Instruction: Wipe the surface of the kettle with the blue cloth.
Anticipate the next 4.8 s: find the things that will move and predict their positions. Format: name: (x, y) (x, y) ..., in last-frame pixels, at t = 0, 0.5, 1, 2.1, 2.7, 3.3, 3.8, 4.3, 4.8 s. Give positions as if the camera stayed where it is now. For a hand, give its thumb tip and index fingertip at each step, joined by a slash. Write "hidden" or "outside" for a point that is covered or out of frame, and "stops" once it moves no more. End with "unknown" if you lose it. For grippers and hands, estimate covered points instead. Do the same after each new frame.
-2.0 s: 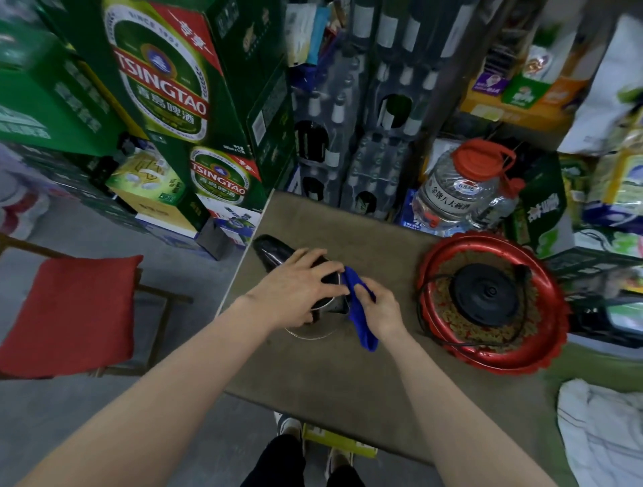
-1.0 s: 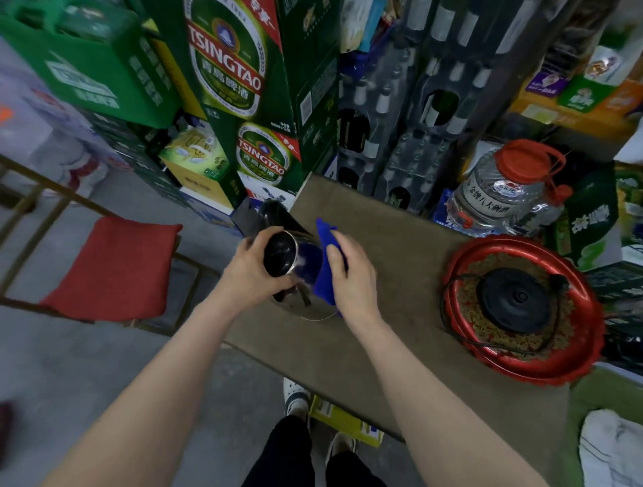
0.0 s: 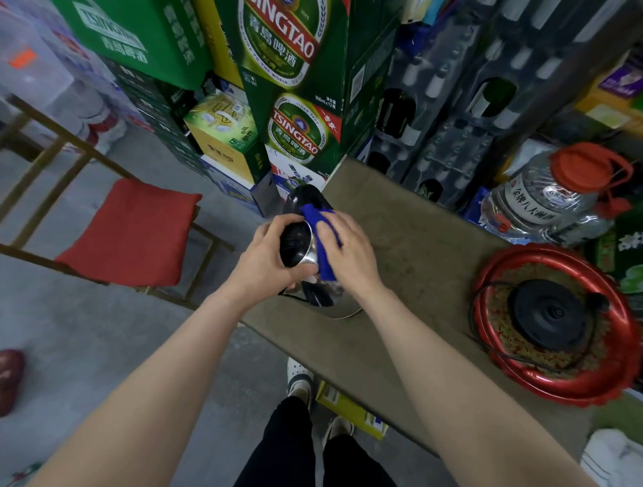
steel electric kettle with black lid and handle: (313, 259) (329, 253) (354, 253) (339, 253) (419, 193) (531, 119) (555, 138) (580, 104) (588, 150)
blue cloth: (321, 243) (357, 263) (376, 271) (294, 228) (397, 121) (492, 148) (558, 33) (539, 122) (470, 154)
left hand: (316, 270)/(303, 219) (330, 257)/(312, 213) (361, 271)/(368, 218) (284, 200)/(292, 202) (416, 177)/(430, 98) (512, 215)/(581, 147) (611, 78)/outside (567, 181)/outside (488, 96)/(465, 119)
right hand: (323, 224)/(320, 216) (365, 259)/(371, 243) (389, 244)/(381, 239) (373, 231)/(368, 204) (493, 88)/(498, 105) outside outside outside outside

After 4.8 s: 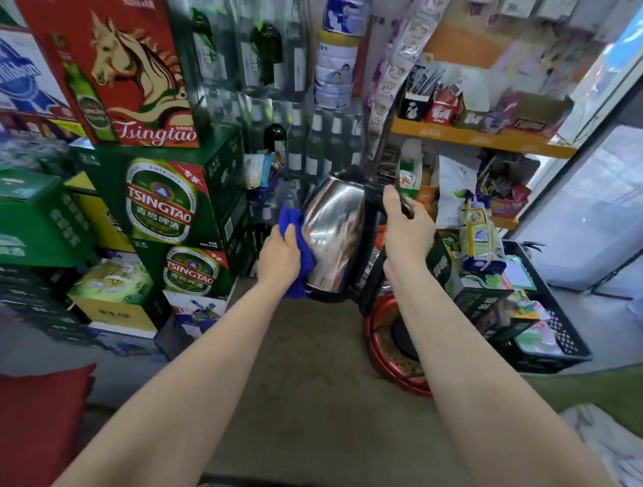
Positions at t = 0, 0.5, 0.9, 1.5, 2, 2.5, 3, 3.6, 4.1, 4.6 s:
steel electric kettle with black lid and handle: (336, 236) (300, 307) (295, 288) (301, 288) (305, 283) (270, 300) (273, 304) (275, 308) (284, 294) (279, 291)
blue cloth: (296, 251) (253, 372) (248, 369) (346, 333) (321, 272) (287, 283) (272, 288) (300, 301) (307, 318) (302, 296)
left hand: (288, 224)/(288, 235) (262, 355)/(248, 352) (257, 355)/(253, 345) (353, 335)/(348, 304) (318, 292)/(299, 259) (276, 314)/(244, 275) (274, 315)/(247, 291) (274, 324)/(248, 291) (280, 295)/(253, 271) (280, 288)/(245, 274)
right hand: (391, 186)/(389, 198) (318, 291)/(326, 284) (306, 299)/(316, 287) (347, 320)/(346, 308) (323, 271)/(323, 262) (289, 283)/(285, 272) (268, 287)/(263, 283) (301, 281)/(297, 283) (317, 302)/(318, 293) (303, 302)/(309, 288)

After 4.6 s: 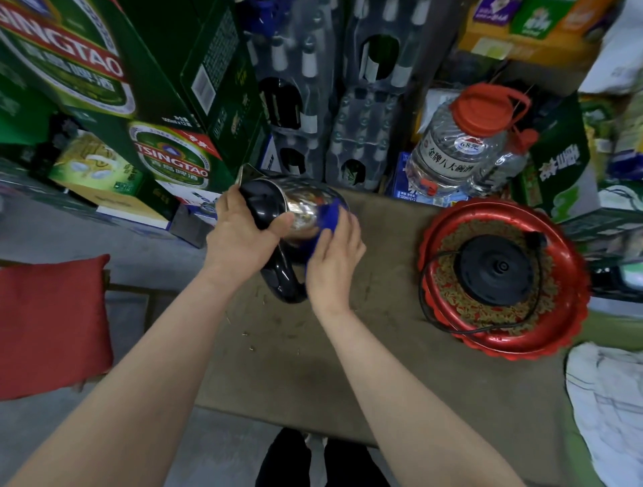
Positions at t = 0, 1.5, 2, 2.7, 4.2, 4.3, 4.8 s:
steel electric kettle with black lid and handle: (291, 213) (331, 250) (272, 263) (274, 290) (304, 299) (314, 312) (311, 328)
blue cloth: (330, 221) (385, 256) (308, 279) (316, 264) (340, 328) (347, 342) (364, 340)
left hand: (290, 212)/(235, 181) (312, 263)/(351, 198) (256, 277)/(232, 218) (267, 308)/(229, 250) (297, 324)/(285, 250) (308, 335)/(306, 260) (291, 352)/(311, 272)
right hand: (331, 231)/(342, 207) (394, 232)/(393, 221) (307, 261)/(303, 243) (320, 251)/(312, 247) (360, 298)/(360, 288) (368, 317)/(367, 310) (340, 263)/(324, 240)

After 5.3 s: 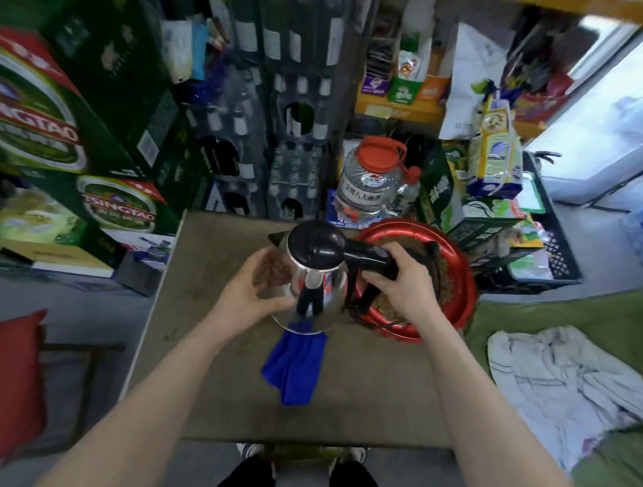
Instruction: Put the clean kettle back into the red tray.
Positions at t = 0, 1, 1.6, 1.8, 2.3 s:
steel electric kettle with black lid and handle: (312, 276) (435, 249) (435, 254) (433, 254) (425, 258)
left hand: (302, 308)/(274, 248) (423, 271)/(398, 224) (424, 289)/(399, 242) (418, 289)/(398, 243) (404, 290)/(391, 243)
right hand: (364, 274)/(372, 257) (484, 259)/(491, 243) (485, 265)/(488, 254) (484, 270)/(491, 262) (473, 275)/(482, 266)

